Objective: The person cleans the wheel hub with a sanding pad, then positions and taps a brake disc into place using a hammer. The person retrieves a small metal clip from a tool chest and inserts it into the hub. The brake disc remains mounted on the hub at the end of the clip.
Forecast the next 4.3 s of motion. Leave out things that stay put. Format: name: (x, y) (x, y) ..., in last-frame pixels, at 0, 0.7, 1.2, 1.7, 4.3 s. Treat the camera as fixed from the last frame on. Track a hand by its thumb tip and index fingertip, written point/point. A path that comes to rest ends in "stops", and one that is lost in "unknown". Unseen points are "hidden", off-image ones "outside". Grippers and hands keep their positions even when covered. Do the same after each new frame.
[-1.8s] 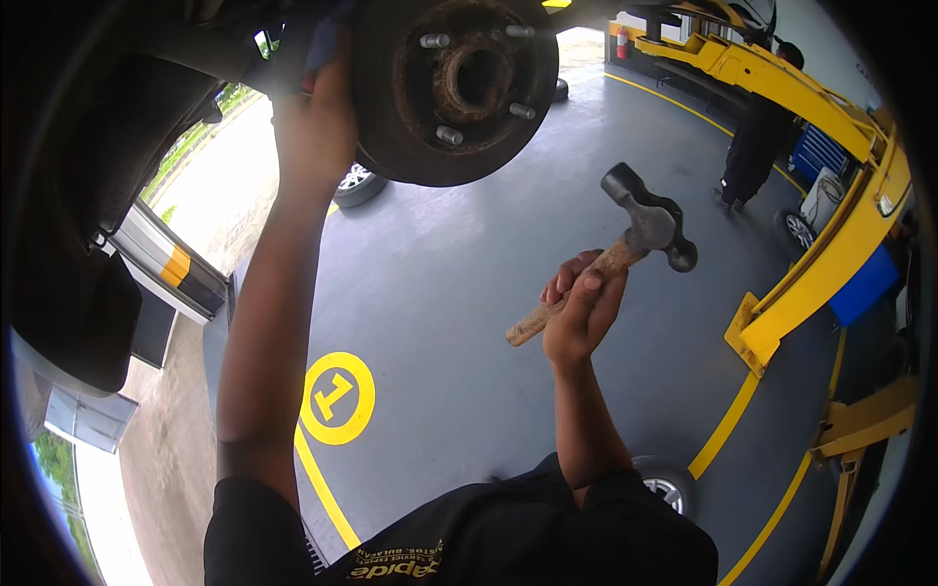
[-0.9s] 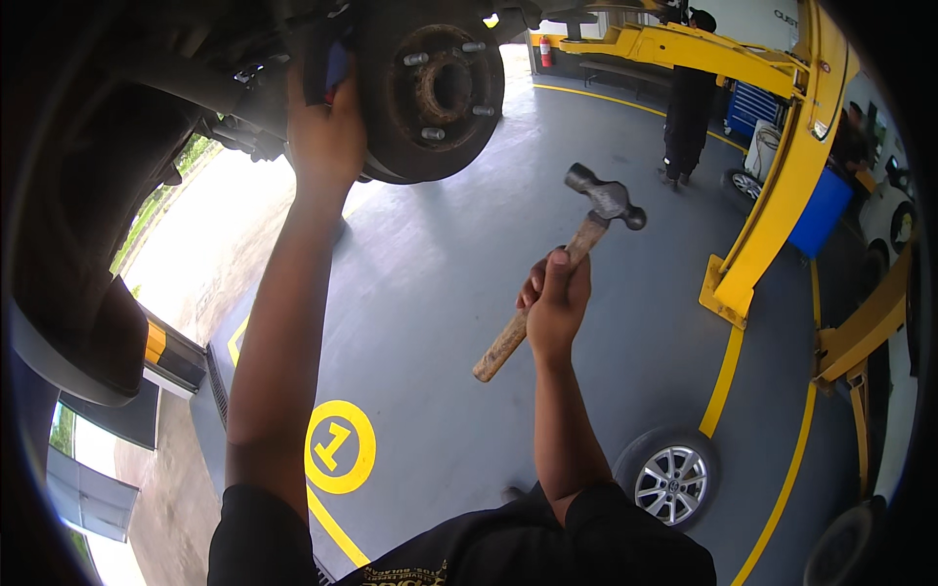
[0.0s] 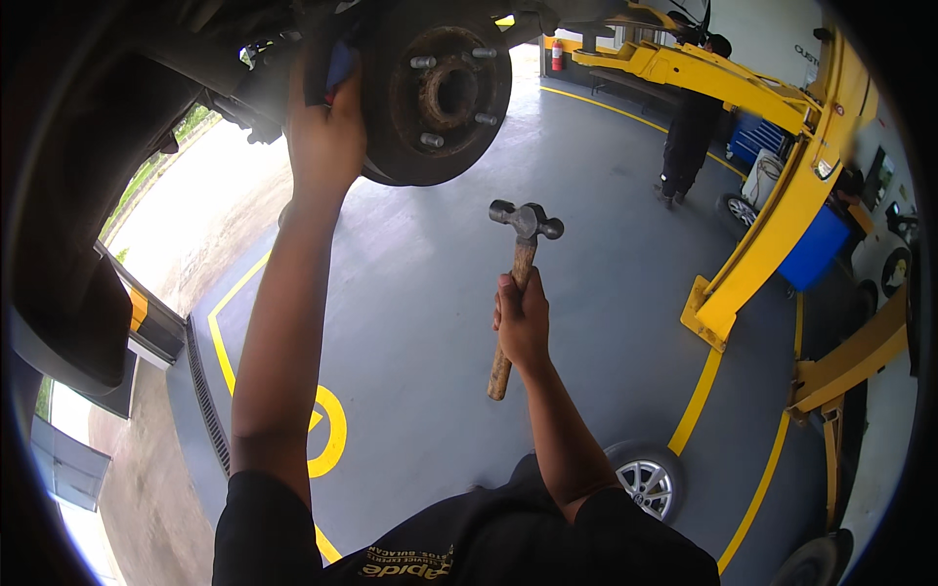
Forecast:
ball-peen hammer with wooden handle: (522, 267) (718, 73) (661, 50) hidden hidden
dark rag with red and blue patches: (333, 66) (539, 353) (732, 39) hidden hidden
left hand: (346, 68)/(329, 41) (528, 325)/(543, 324) (634, 25)/(616, 10) (761, 163)/(761, 164) (823, 209)/(824, 205)
right hand: (502, 279)/(505, 292) (715, 81)/(715, 68) (668, 58)/(662, 50) (758, 200)/(749, 188) (819, 198)/(817, 201)

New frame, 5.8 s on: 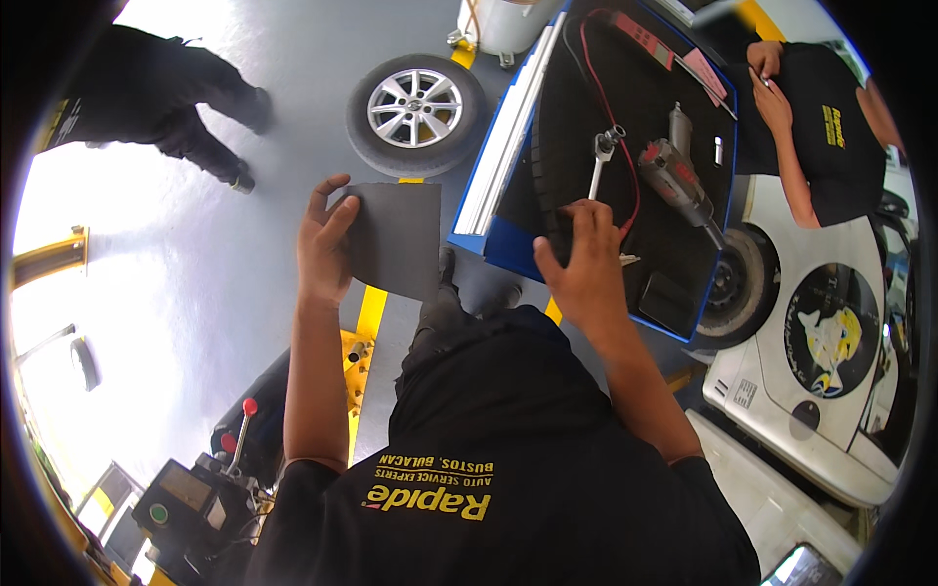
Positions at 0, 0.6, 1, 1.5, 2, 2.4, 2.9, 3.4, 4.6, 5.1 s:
dark gray sandpaper sheet: (393, 239) (451, 401) (415, 526) outside outside outside outside outside outside outside
black rubber mat: (627, 161) (633, 229) (604, 518) hidden hidden hidden hidden hidden hidden hidden
left hand: (353, 199)/(349, 180) (433, 405)/(383, 392) (398, 535)/(363, 523) outside outside outside outside outside outside outside
right hand: (539, 243)/(567, 209) (558, 243)/(560, 214) (404, 536)/(389, 517) outside outside outside outside outside outside outside

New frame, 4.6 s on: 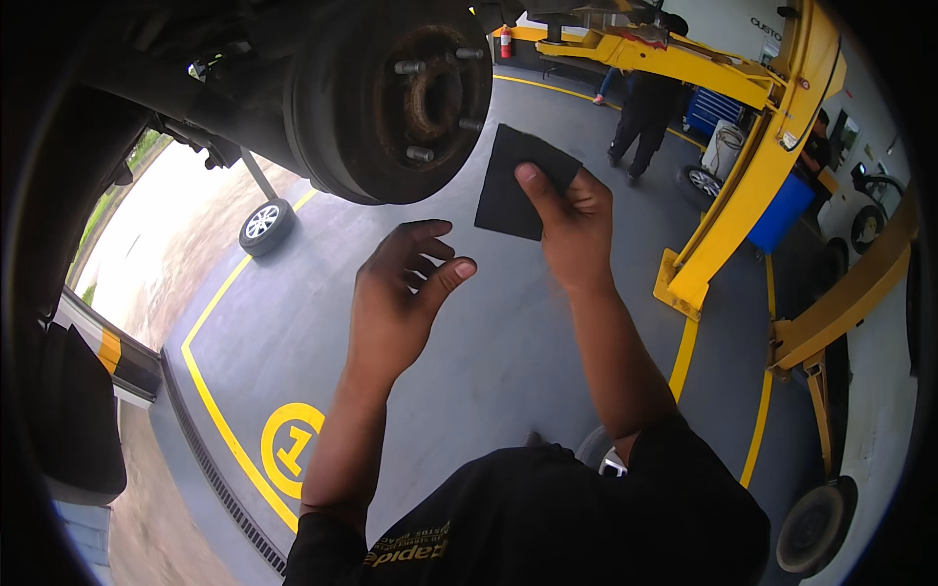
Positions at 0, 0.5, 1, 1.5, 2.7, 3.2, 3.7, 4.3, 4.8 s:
dark gray sandpaper sheet: (522, 182) (493, 83) (484, 89) (496, 74) (515, 91) (503, 91) (500, 94) (505, 100) (493, 111)
left hand: (465, 255)/(443, 238) (340, 58)/(339, 43) (350, 55)/(348, 43) (338, 56)/(340, 36) (494, 117)/(498, 126) (482, 109)/(482, 120) (475, 109)/(482, 119) (482, 113)/(508, 149) (476, 123)/(491, 158)
right hand: (518, 164)/(509, 164) (470, 79)/(449, 60) (495, 95)/(455, 66) (476, 75)/(460, 50) (494, 22)/(497, 12) (489, 14)/(488, 3) (491, 20)/(488, 11) (500, 33)/(502, 27) (489, 38)/(493, 33)

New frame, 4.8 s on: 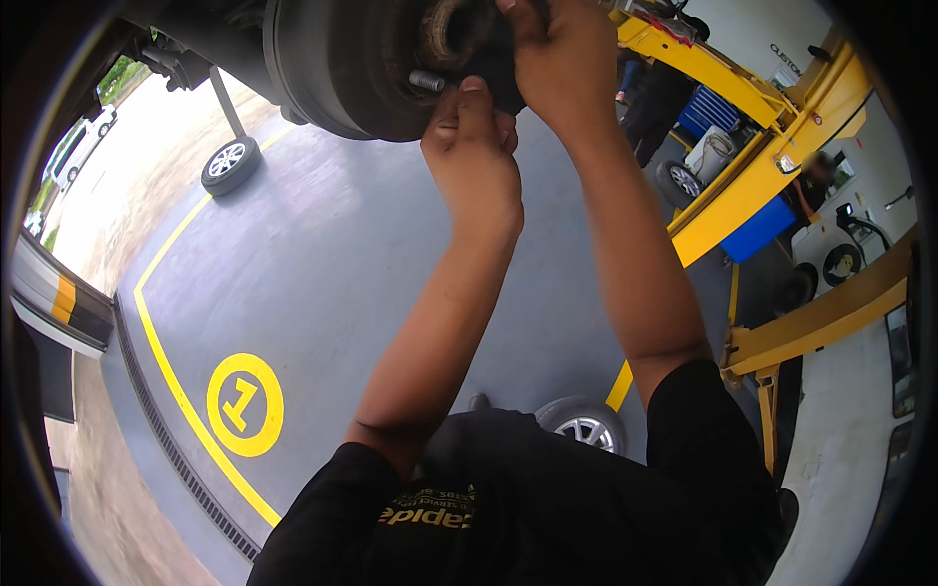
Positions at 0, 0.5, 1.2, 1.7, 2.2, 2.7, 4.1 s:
dark gray sandpaper sheet: (497, 66) (500, 61) (505, 64) (512, 52) (510, 50) (522, 52) (526, 45)
left hand: (475, 76)/(485, 116) (479, 71)/(487, 101) (485, 73)/(495, 98) (495, 68)/(500, 103) (497, 65)/(507, 86) (503, 68)/(519, 78) (512, 70)/(517, 75)
right hand: outside outside outside outside outside (515, 11)/outside (517, 27)/(482, 8)

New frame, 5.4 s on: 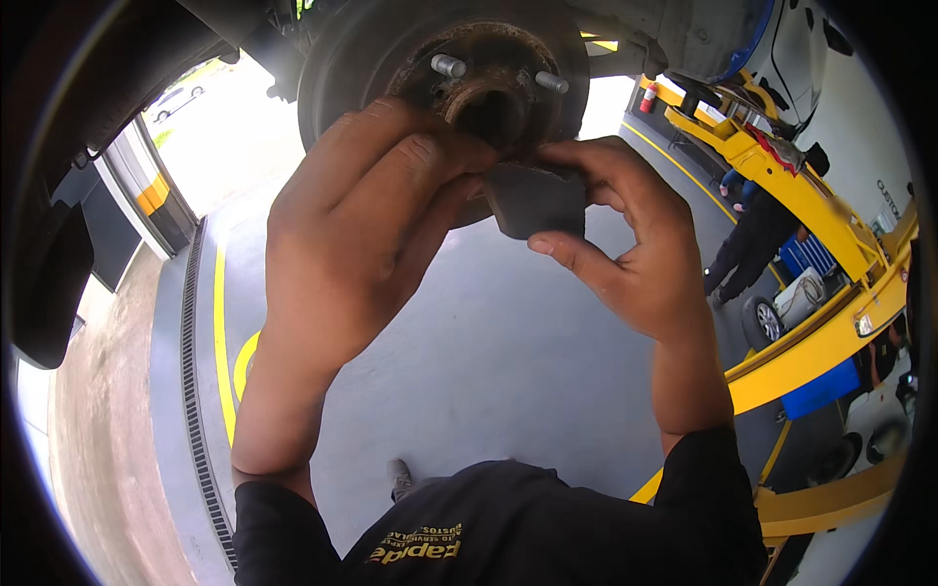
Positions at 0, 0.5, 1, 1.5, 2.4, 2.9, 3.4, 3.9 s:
dark gray sandpaper sheet: (535, 201) (487, 109) (497, 124) (429, 106) (475, 116) (504, 103) (449, 117) (476, 102)
left hand: (456, 175)/(473, 143) (424, 142)/(440, 99) (407, 174)/(422, 125) (397, 166)/(403, 125) (433, 137)/(444, 96) (452, 143)/(458, 92) (438, 136)/(446, 100) (435, 140)/(435, 111)
right hand: (539, 216)/(549, 166) (536, 126)/(533, 93) (541, 118)/(514, 78) (520, 85)/(490, 63) (527, 84)/(514, 81) (539, 82)/(534, 74) (529, 79)/(508, 67) (514, 74)/(500, 69)

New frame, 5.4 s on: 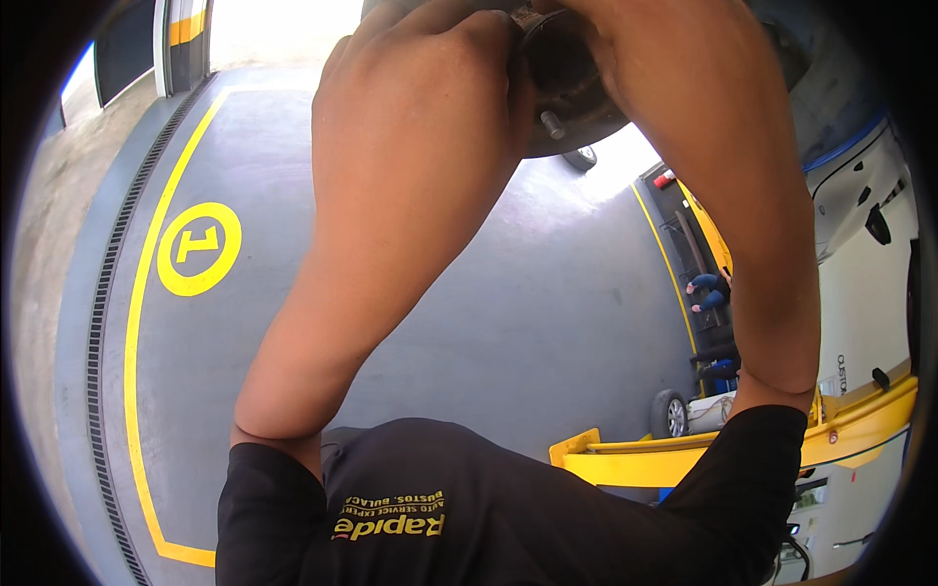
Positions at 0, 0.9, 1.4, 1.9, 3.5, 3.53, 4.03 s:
dark gray sandpaper sheet: (539, 18) (516, 209) (582, 190) (574, 89) (611, 254) (612, 243) (601, 169)
left hand: (504, 70)/(507, 46) (467, 274)/(481, 232) (398, 152)/(425, 126) (516, 11)/outside (433, 9)/outside (436, 10)/outside (442, 40)/(465, 5)
right hand: (596, 19)/(601, 18) (518, 275)/(562, 207) (540, 175)/(564, 186) (538, 94)/(573, 96) (576, 199)/(596, 207) (576, 197)/(596, 205) (581, 137)/(601, 141)

